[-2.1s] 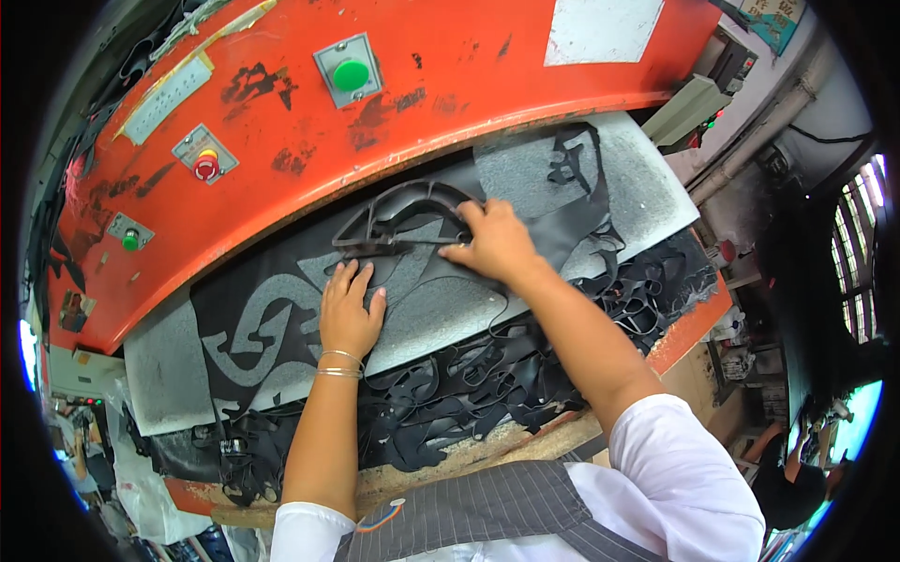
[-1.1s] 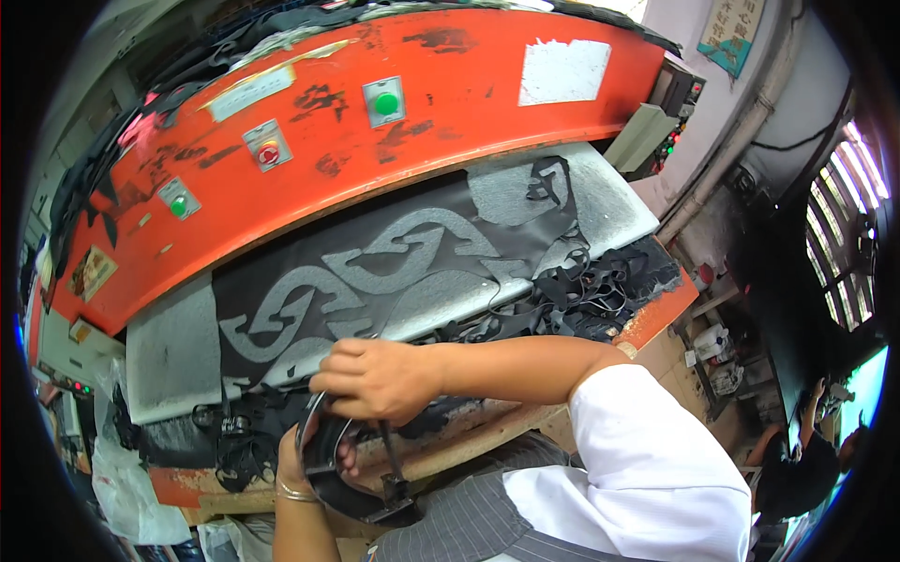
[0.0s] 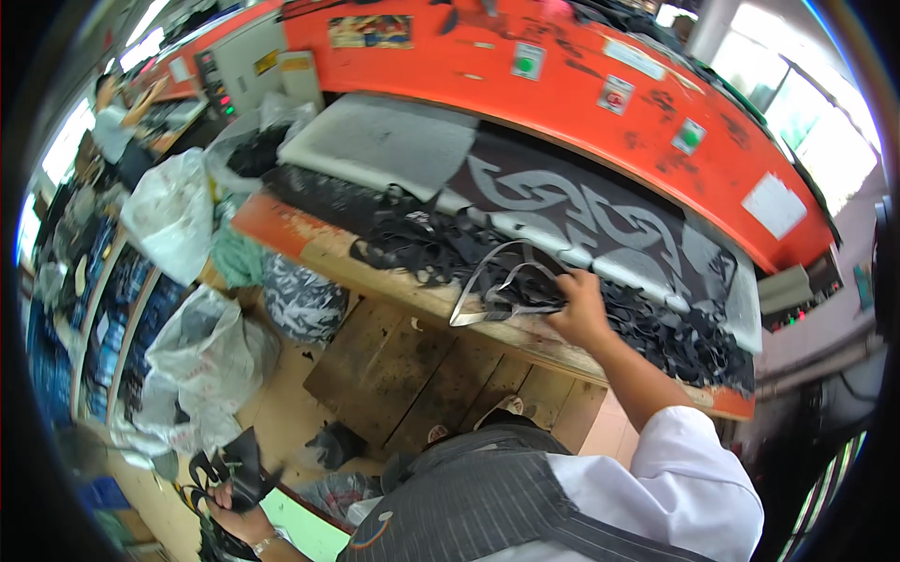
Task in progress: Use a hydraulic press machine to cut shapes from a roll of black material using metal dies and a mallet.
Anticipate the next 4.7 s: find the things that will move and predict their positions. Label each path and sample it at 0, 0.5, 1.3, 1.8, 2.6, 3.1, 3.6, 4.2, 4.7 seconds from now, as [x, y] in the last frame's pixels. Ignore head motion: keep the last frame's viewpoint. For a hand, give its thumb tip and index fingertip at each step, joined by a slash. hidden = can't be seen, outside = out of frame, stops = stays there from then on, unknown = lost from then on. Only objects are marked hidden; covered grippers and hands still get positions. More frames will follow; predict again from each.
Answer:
large curved metal cutting die: [509, 285] [551, 250] stops
small oval metal cutting die: hidden hidden [395, 226] [470, 170] hidden hidden [476, 140] [529, 132] [690, 251]
stack of large black cut pieces: [236, 471] outside hidden hidden hidden hidden hidden hidden hidden
sliding press table with cutting board and wooden handle: [513, 260] [513, 260] [513, 260] [513, 260] [513, 260] [513, 234] [528, 228] [588, 254] [577, 290]
left hand: [211, 491]/[217, 498] outside [252, 418]/[256, 411] [427, 204]/[433, 205] [506, 123]/[505, 128] [467, 207]/[457, 211] [455, 222]/[447, 223] [464, 203]/[453, 204] [439, 222]/[414, 234]
right hand: [544, 318]/[554, 286] [455, 251]/[460, 236] [419, 244]/[418, 225] [464, 189]/[473, 165] [709, 158]/[728, 168] [686, 171]/[703, 177] [486, 141]/[497, 141] [522, 133]/[529, 140] [682, 260]/[691, 251]

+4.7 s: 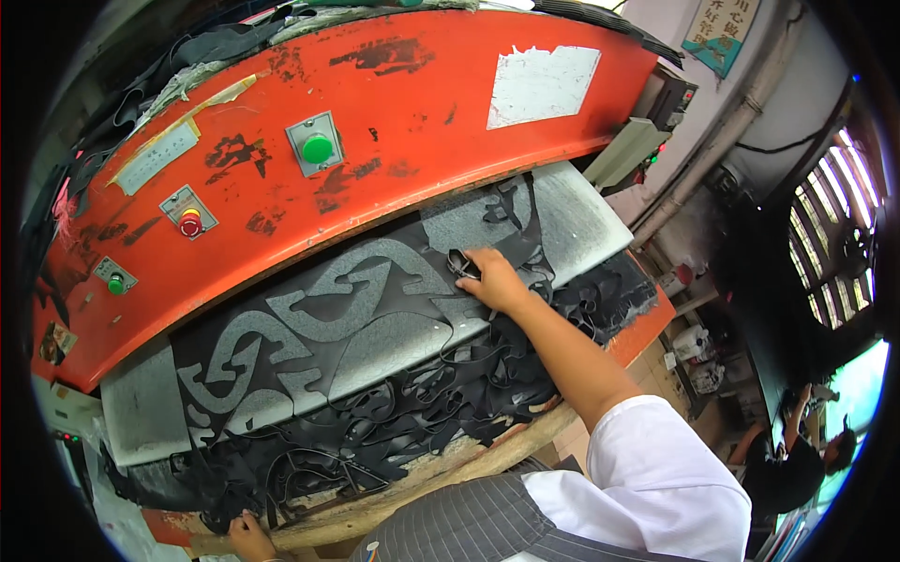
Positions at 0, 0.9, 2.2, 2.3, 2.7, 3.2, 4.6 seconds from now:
small oval metal cutting die: [461, 264] hidden [456, 262] [449, 261] [482, 269] [491, 269] hidden
sliding press table with cutting board and wooden handle: [401, 372] [403, 391] [403, 391] [403, 391] [403, 391] [403, 391] [406, 378]
left hand: [246, 509]/[249, 519] [112, 377]/[124, 376] [450, 330]/[445, 319] [450, 308]/[443, 294] [473, 303]/[467, 294] [490, 321]/[489, 315] [466, 491]/[459, 479]
right hand: [460, 283]/[465, 254] [337, 273]/[353, 242] [435, 290]/[452, 256] [434, 278]/[447, 249] [491, 279]/[477, 258] [503, 303]/[480, 272] [502, 475]/[493, 451]

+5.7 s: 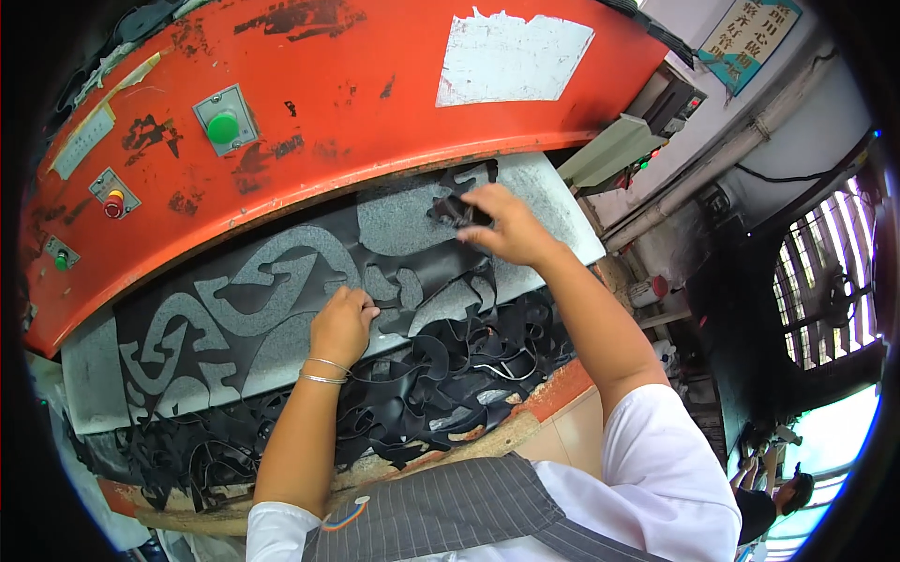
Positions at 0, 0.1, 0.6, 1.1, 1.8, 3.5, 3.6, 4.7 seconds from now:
small oval metal cutting die: [457, 211] [441, 253] [446, 272] [427, 311] hidden [423, 494] [409, 511] hidden
stack of small black cut pieces: hidden hidden hidden hidden hidden [418, 517] [406, 533] outside
sliding press table with cutting board and wooden handle: [359, 372] [359, 372] [359, 372] [359, 372] [335, 374] [230, 433] stops
left hand: [376, 313]/[367, 311] [376, 314]/[366, 313] [312, 365]/[301, 340] [90, 360]/[71, 369] [362, 510]/[357, 499] [436, 520]/[404, 501] [425, 531]/[391, 520] outside
right hand: [460, 239]/[460, 203] [453, 269]/[445, 236] [462, 295]/[449, 261] [291, 313]/[308, 254] [403, 506]/[394, 479] [428, 521]/[419, 510] [413, 534]/[404, 525] [351, 377]/[345, 345]

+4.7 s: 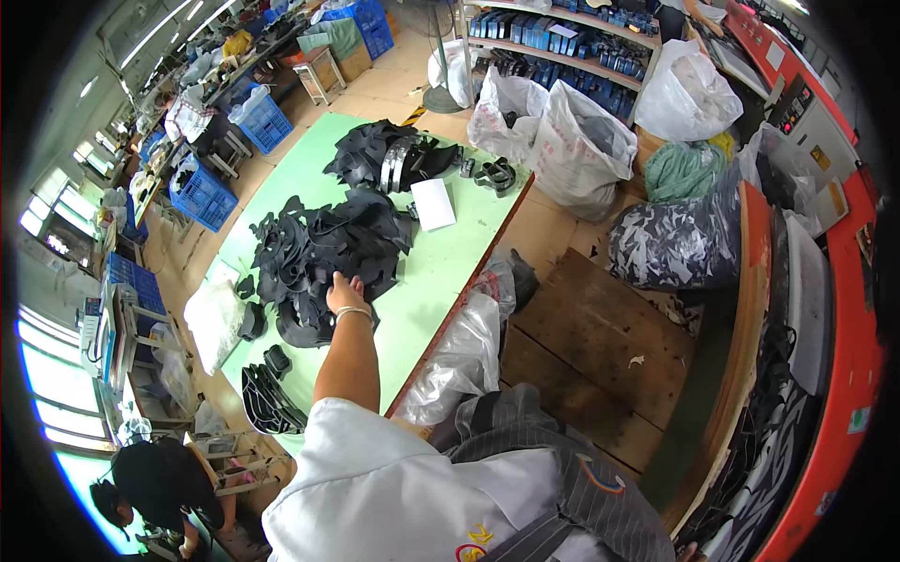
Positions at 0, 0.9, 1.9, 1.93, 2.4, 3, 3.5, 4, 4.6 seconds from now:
large curved metal cutting die: [740, 413] [740, 413] [740, 413] [740, 413] [740, 399] [747, 414] [785, 398] [783, 393] [780, 388]
black material sheet: [780, 443] [765, 454] [735, 467] [739, 466] [744, 462] [748, 446] [733, 456] stops
left hand: [334, 272]/[343, 273] [791, 361]/[797, 353] [806, 331]/[805, 324] [809, 338]/[805, 332] [795, 373]/[792, 362] [792, 345]/[790, 336] [790, 348]/[807, 339] [800, 345]/[813, 342] [800, 342]/[812, 339]
right hand: [720, 533]/[729, 537] outside outside [721, 547]/[722, 557] [774, 396]/[779, 384] [784, 397]/[786, 392] [792, 418]/[791, 428] [779, 402]/[788, 419] [781, 397]/[785, 413]

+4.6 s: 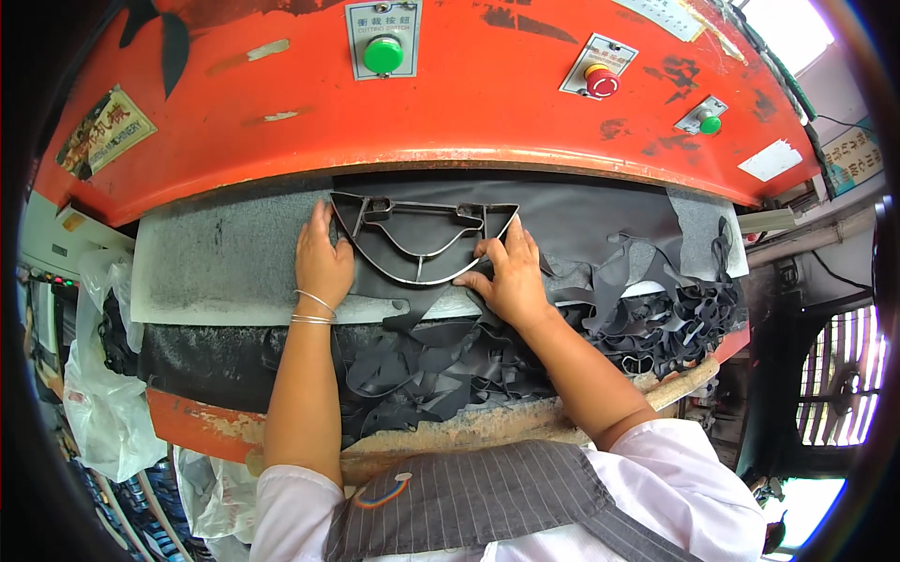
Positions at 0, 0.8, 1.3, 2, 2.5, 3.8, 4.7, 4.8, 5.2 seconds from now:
large curved metal cutting die: [422, 237] hidden hidden [421, 265] [479, 175] [483, 220] [489, 226] stops
small oval metal cutting die: [635, 361] [635, 361] [635, 361] [635, 361] [635, 361] [635, 361] [635, 361] [635, 361] [618, 373]
sliding press table with cutting board and wooden handle: [443, 337] [443, 337] [444, 310] [444, 335] [444, 335] [444, 335] [463, 328] [465, 323] [464, 316]
left hand: [337, 241]/[317, 199] [455, 286]/[428, 302] [450, 483]/[435, 474] [405, 339]/[390, 310] [390, 277]/[380, 251] [381, 242]/[369, 221] [453, 487]/[445, 481] [448, 482]/[440, 478] [452, 465]/[436, 462]
right hand: [458, 283]/[481, 250] [798, 219]/[800, 217] [499, 476]/[494, 458] [370, 282]/[365, 278] [536, 161]/[539, 153] [556, 250]/[581, 194] [482, 491]/[481, 468] [483, 482]/[485, 466] [593, 386]/[608, 352]

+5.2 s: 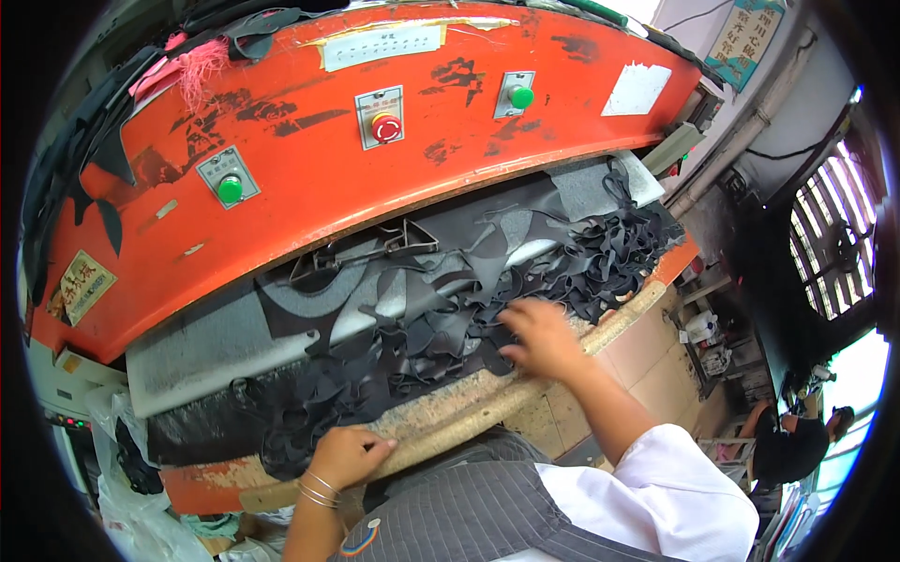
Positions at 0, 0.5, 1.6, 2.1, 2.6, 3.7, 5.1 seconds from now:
large curved metal cutting die: [363, 250] [373, 239] [560, 170] [461, 213] [464, 211] hidden [476, 197]
small oval metal cutting die: [535, 336] [511, 357] [533, 367] stops
sliding press table with cutting board and wooden handle: [422, 344] [447, 335] stops
left hand: [392, 447]/[383, 450] [326, 239]/[326, 231] [505, 232]/[487, 211] [463, 255]/[451, 246] [445, 258]/[435, 246] [242, 260]/[254, 289] [461, 268]/[456, 251]
right hand: [507, 351]/[505, 316] [496, 368]/[499, 335] [581, 229]/[584, 160] [491, 241]/[456, 191] [504, 234]/[507, 215] [560, 165]/[565, 165] [440, 197]/[439, 195]

